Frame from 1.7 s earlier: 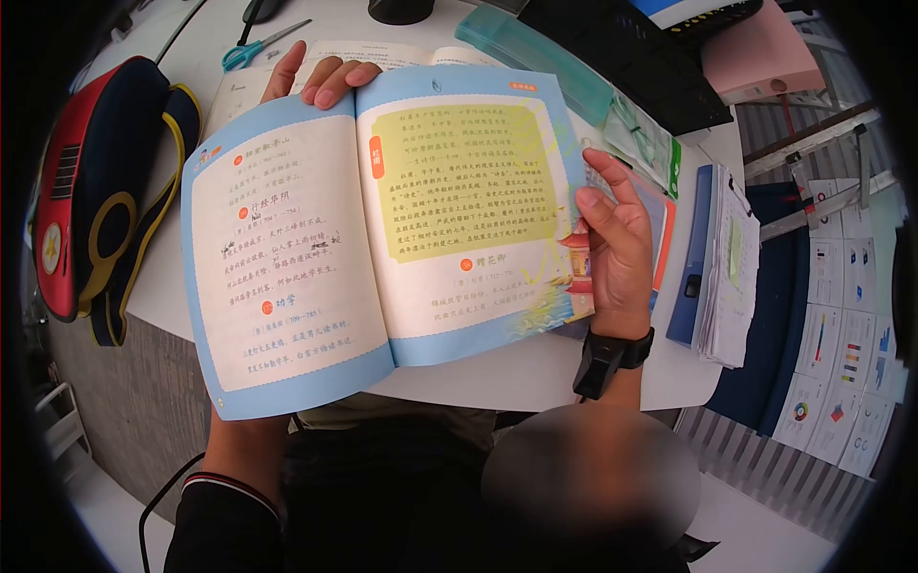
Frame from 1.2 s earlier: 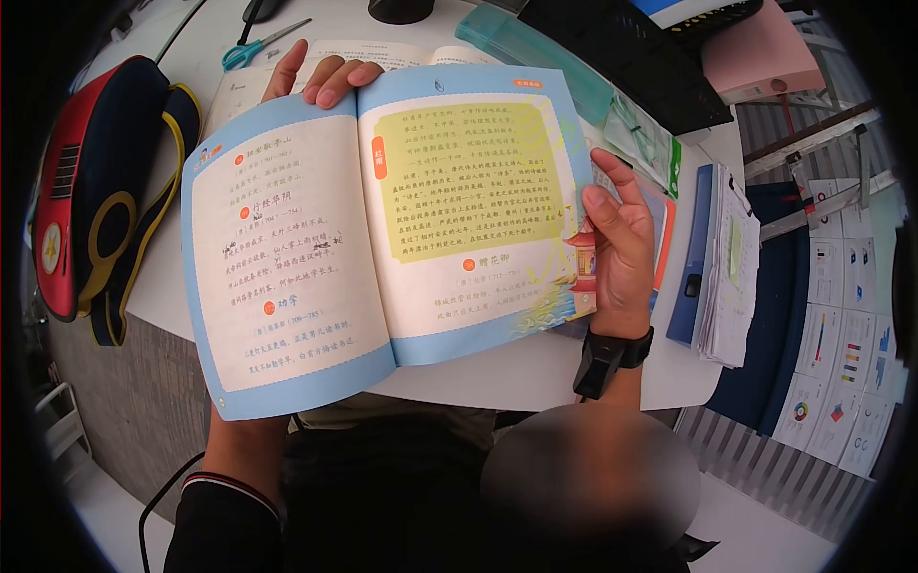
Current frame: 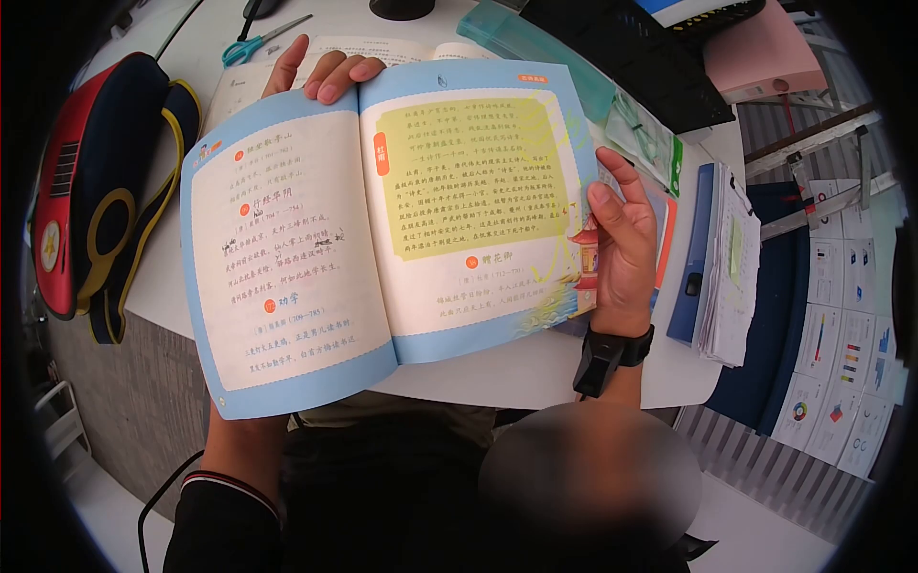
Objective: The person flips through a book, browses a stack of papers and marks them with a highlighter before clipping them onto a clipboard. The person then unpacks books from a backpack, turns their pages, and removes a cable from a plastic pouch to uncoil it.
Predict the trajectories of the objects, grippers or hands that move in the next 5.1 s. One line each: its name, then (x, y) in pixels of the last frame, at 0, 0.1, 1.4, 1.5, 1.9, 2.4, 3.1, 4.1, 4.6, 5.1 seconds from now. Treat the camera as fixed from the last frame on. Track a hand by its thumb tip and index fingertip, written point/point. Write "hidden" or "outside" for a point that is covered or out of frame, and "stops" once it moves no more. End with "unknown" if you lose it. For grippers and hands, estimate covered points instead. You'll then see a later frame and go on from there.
blue-bordered poetry book: (377, 233) (377, 234) (377, 234) (377, 234) (377, 234) (378, 234) (349, 229) (373, 215) (368, 225) (370, 229)
left hand: (302, 38)/(295, 102) (304, 39)/(295, 102) (308, 39)/(296, 101) (306, 40)/(297, 101) (306, 39)/(298, 101) (305, 41)/(297, 103) (309, 44)/(316, 87) (321, 36)/(329, 81) (315, 42)/(307, 106) (310, 43)/(306, 106)
right hand: (597, 186)/(595, 151) (597, 186)/(595, 151) (601, 186)/(596, 152) (601, 186)/(597, 152) (601, 185)/(597, 151) (604, 187)/(595, 151) (508, 417)/(464, 198) (375, 316)/(296, 270) (445, 375)/(392, 228) (478, 380)/(429, 247)

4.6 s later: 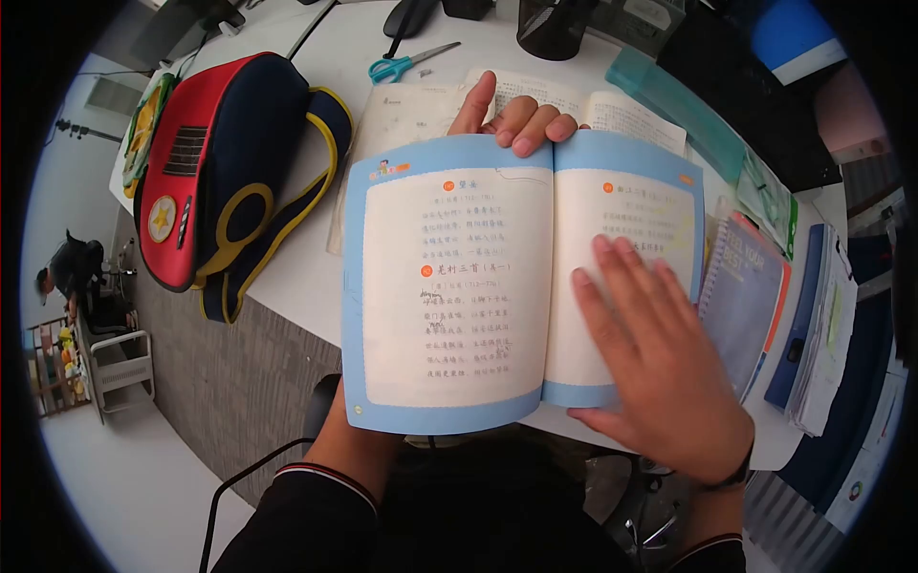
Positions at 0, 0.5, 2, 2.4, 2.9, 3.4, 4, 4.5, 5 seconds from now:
blue-bordered poetry book: (549, 275) (550, 278) (559, 279) (563, 279) (570, 278) (572, 276) (559, 276) stops
left hand: (487, 79)/(489, 147) (481, 80)/(488, 147) (485, 83)/(491, 153) (486, 80)/(492, 153) (489, 81)/(493, 152) (492, 85)/(520, 124) (495, 83)/(498, 140) stops
right hand: (587, 416)/(576, 284) (614, 424)/(603, 304) (716, 184)/(721, 180) (728, 244)/(715, 230) (762, 355)/(724, 299) (607, 528)/(557, 381) (666, 230)/(681, 179) (680, 201)/(691, 170) (733, 179)/(723, 175)

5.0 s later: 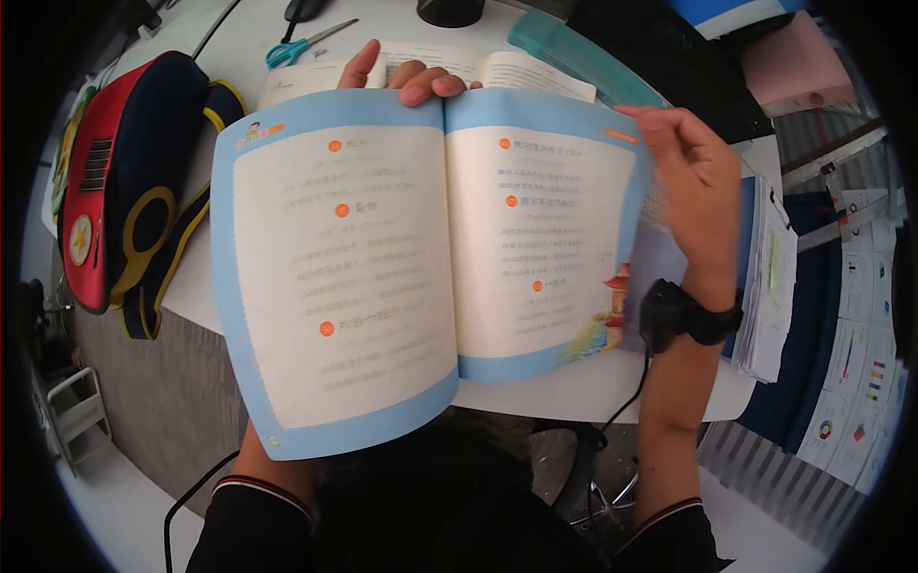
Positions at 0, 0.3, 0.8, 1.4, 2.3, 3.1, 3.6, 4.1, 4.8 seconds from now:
left hand: (374, 55)/(382, 109) (371, 49)/(377, 107) (385, 52)/(400, 85) (373, 51)/(382, 98) (379, 50)/(382, 99) (393, 48)/(439, 65) (392, 46)/(381, 118) (384, 46)/(380, 115) (378, 45)/(379, 115)
right hand: (644, 120)/(634, 120) (793, 222)/(641, 168) (519, 500)/(439, 308) (581, 150)/(596, 117) (761, 284)/(617, 211) (482, 425)/(444, 264) (579, 179)/(602, 127) (601, 164)/(616, 132) (643, 148)/(645, 153)

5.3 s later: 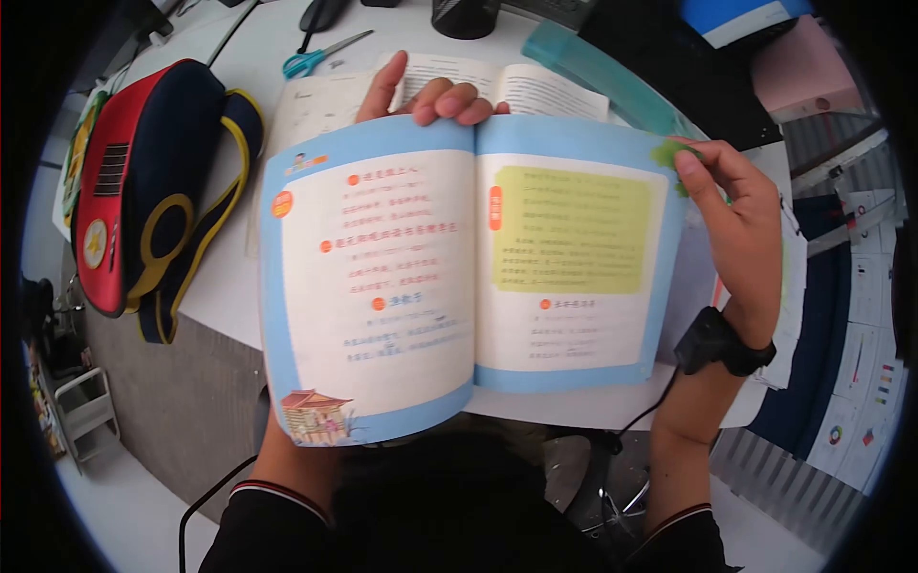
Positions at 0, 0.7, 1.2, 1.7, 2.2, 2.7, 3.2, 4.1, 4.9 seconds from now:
left hand: (399, 60)/(402, 128) (399, 59)/(400, 128) (404, 65)/(418, 114) (401, 59)/(404, 121) stops
right hand: (686, 156)/(679, 158) (694, 170)/(685, 159) (551, 500)/(461, 340) (546, 366)/(513, 258) (597, 175)/(613, 143) (635, 163)/(644, 140) (648, 166)/(648, 161) (691, 456)/(545, 285) (511, 401)/(493, 276)

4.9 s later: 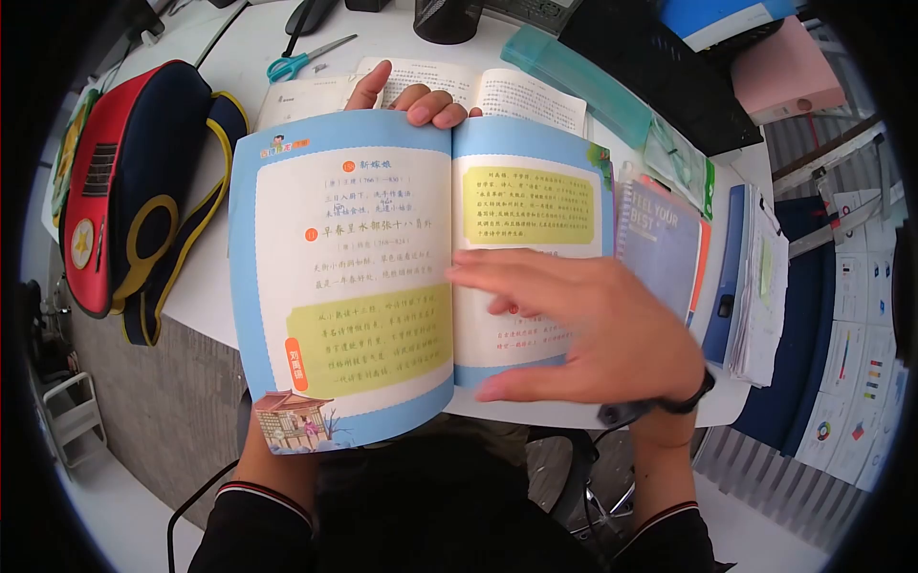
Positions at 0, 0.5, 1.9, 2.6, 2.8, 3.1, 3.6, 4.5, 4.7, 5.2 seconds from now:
left hand: (381, 66)/(382, 126) (378, 67)/(387, 112) (388, 67)/(395, 112) (389, 67)/(396, 111) (390, 67)/(396, 112) stops
right hand: (484, 398)/(466, 276) (411, 383)/(378, 277) (414, 363)/(376, 280) unknown

